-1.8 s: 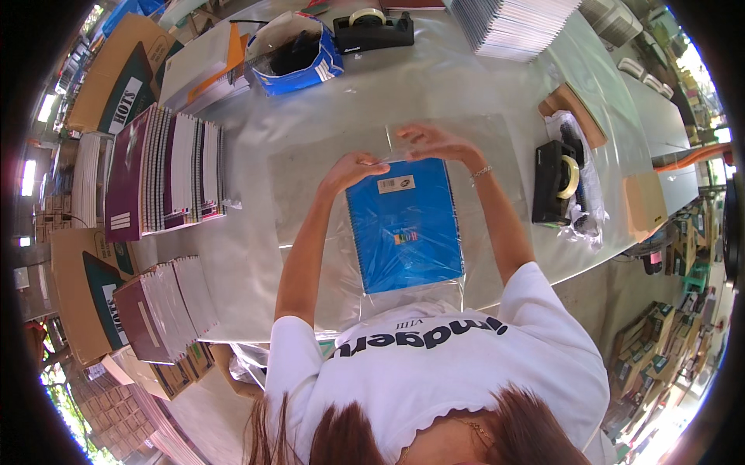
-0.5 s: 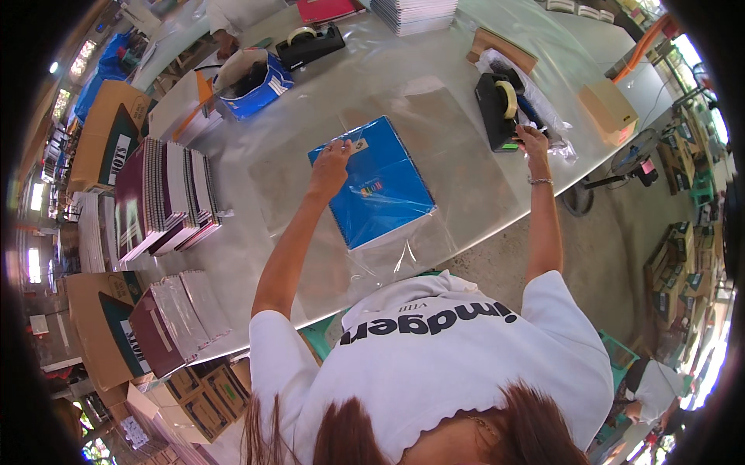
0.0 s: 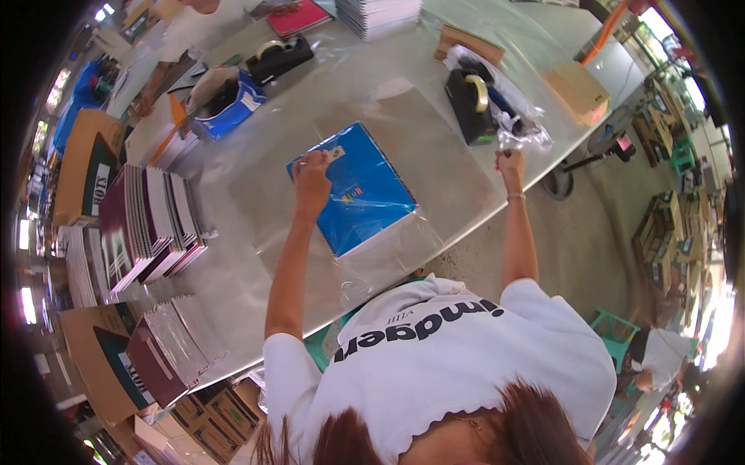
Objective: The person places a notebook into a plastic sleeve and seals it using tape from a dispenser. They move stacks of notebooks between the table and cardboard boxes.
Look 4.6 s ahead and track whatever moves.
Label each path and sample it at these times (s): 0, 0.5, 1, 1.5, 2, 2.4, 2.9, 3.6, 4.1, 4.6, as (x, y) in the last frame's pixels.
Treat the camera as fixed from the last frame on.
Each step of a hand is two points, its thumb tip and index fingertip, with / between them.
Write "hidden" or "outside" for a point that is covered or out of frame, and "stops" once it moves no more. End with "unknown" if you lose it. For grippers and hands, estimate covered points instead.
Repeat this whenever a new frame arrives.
left hand: (317, 174)/(322, 152) (324, 181)/(327, 154) (329, 158)/(320, 142) (364, 276)/(334, 248) (362, 290)/(336, 278) (326, 301)/(313, 283) (335, 270)/(334, 229) (358, 258)/(334, 223) (354, 247)/(328, 224) (357, 258)/(367, 239)
right hand: (486, 145)/(489, 152) (335, 143)/(343, 151) (332, 151)/(347, 155) (415, 254)/(399, 224) (445, 249)/(421, 243) (454, 213)/(436, 197) (431, 221)/(392, 197) (403, 226)/(380, 201) (400, 220)/(383, 198) (406, 231)/(387, 230)

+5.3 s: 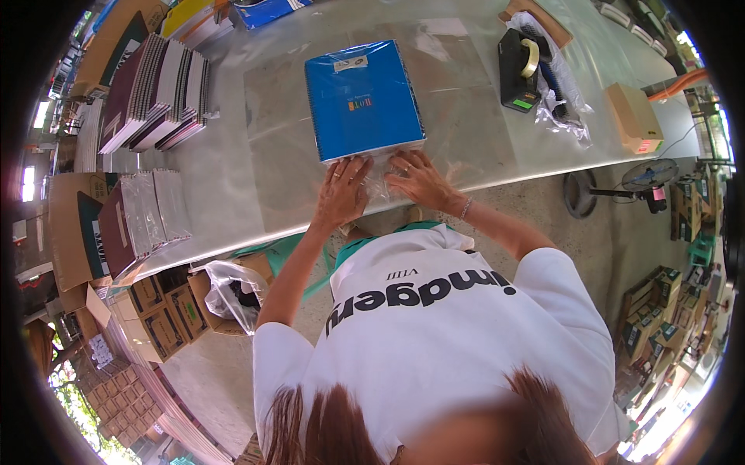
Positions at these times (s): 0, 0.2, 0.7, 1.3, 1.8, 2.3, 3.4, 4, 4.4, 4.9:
plastic-wrapped notebook bundle: (363, 102) (362, 102) (361, 102) (358, 97) (358, 102) (363, 99) (362, 101) (360, 103) (356, 108) (258, 101)
left hand: (358, 186)/(371, 161) (361, 181)/(368, 158) (357, 171)/(357, 164) (363, 154)/(361, 145) (362, 144)/(358, 144) (364, 134)/(359, 137) (363, 133)/(328, 116) (367, 170)/(344, 146) (329, 163)/(363, 149) (229, 213)/(268, 163)
right hand: (395, 187)/(386, 175) (389, 185)/(386, 172) (380, 164)/(374, 158) (383, 149)/(383, 135) (508, 86)/(518, 80) (533, 87)/(531, 92) (373, 130)/(377, 123) (381, 91)/(394, 87) (339, 57)/(350, 53) (265, 40)/(239, 25)

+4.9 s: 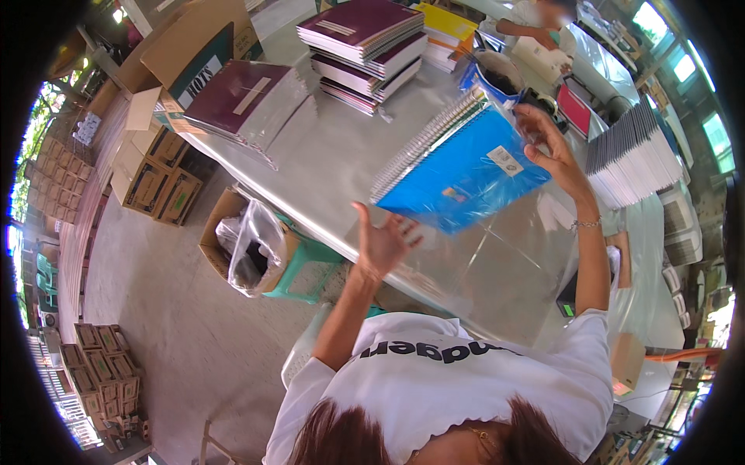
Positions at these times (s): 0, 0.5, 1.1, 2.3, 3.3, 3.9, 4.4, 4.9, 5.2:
plastic-wrapped notebook bundle: (463, 169) (227, 74) (238, 75) stops
spiral notebook bundle, blue and maroon covers: (359, 26) (359, 26) (348, 20) (384, 68) (490, 263) (497, 246) (499, 237) (492, 232) (490, 231)
left hand: (353, 202)/(409, 202) (138, 116)/(164, 90) (176, 134)/(187, 113) (337, 83)/(332, 68) (458, 256)/(460, 217) (452, 249)/(457, 225) (462, 237)/(457, 207) (478, 211)/(460, 210) (474, 209)/(460, 210)
right hand: (519, 152)/(513, 118) (303, 81)/(264, 66) (344, 58)/(336, 30) (422, 75)/(427, 55) (500, 289)/(513, 272) (504, 283)/(518, 264) (513, 279)/(526, 260) (516, 254)/(509, 251) (516, 251)/(509, 249)

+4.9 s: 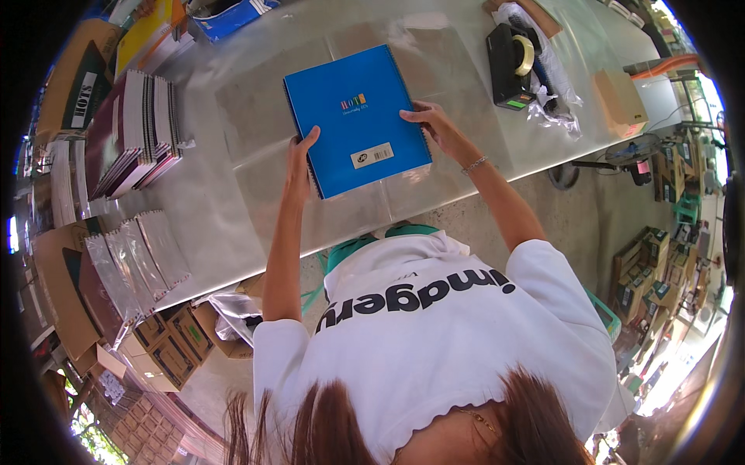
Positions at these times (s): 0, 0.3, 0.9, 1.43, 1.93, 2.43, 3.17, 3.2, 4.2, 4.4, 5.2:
clear plastic wrapping sheet: (363, 145) (363, 145) (363, 145) (361, 146) (365, 144) (364, 144) (364, 136) (363, 136) (349, 128) (343, 121) (353, 105)
left hand: (320, 126)/(317, 129) (318, 124)/(318, 127) (321, 124)/(305, 128) (272, 179)/(246, 181) (246, 196)/(240, 198) (251, 193)/(248, 194) (255, 151)/(254, 154) (255, 151)/(254, 154) (266, 113)/(273, 125) (278, 110)/(284, 125) (352, 101)/(353, 110)
right hand: (400, 114)/(399, 108) (400, 108)/(397, 105) (399, 107)/(402, 103) (461, 123)/(476, 110) (495, 123)/(500, 124) (497, 128)/(502, 125) (474, 100)/(482, 93) (472, 97)/(479, 90) (435, 79)/(442, 81) (413, 77)/(419, 84) (368, 94)/(370, 107)

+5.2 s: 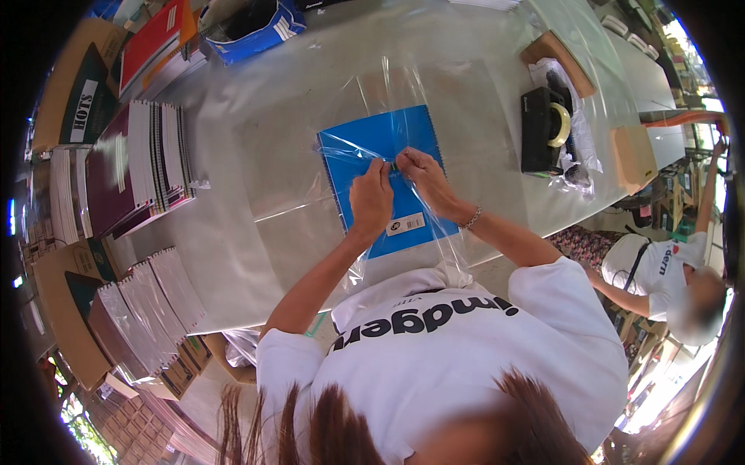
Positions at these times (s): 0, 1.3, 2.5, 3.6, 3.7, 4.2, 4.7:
right hand: (402, 158)/(403, 170) (396, 158)/(397, 164) (545, 150)/(558, 148) (460, 167)/(460, 164) (406, 165)/(408, 159) (369, 168)/(389, 159) (381, 80)/(370, 61)

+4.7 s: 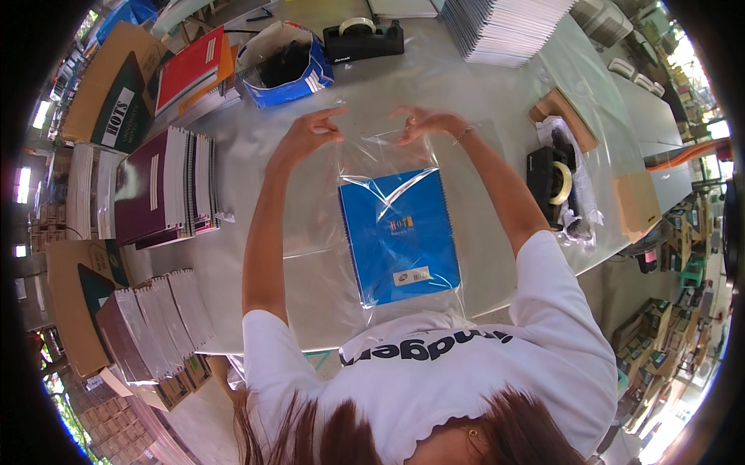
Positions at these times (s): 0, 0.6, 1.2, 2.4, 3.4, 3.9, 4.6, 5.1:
clear plastic wrapping sheet: (398, 224) (396, 226) (398, 226) (401, 238) stops
left hand: (341, 140)/(345, 111) (349, 196)/(321, 173) (362, 197)/(350, 169) (411, 183)/(400, 168) (384, 181)/(369, 171) (381, 184)/(372, 183) (375, 183)/(382, 174) (365, 202)/(383, 181)
right hand: (399, 139)/(391, 120) (420, 185)/(447, 145) (415, 181)/(431, 149) (413, 167)/(411, 166) (385, 151)/(384, 153) (396, 167)/(393, 161) (566, 207)/(566, 206) (553, 211)/(551, 210)

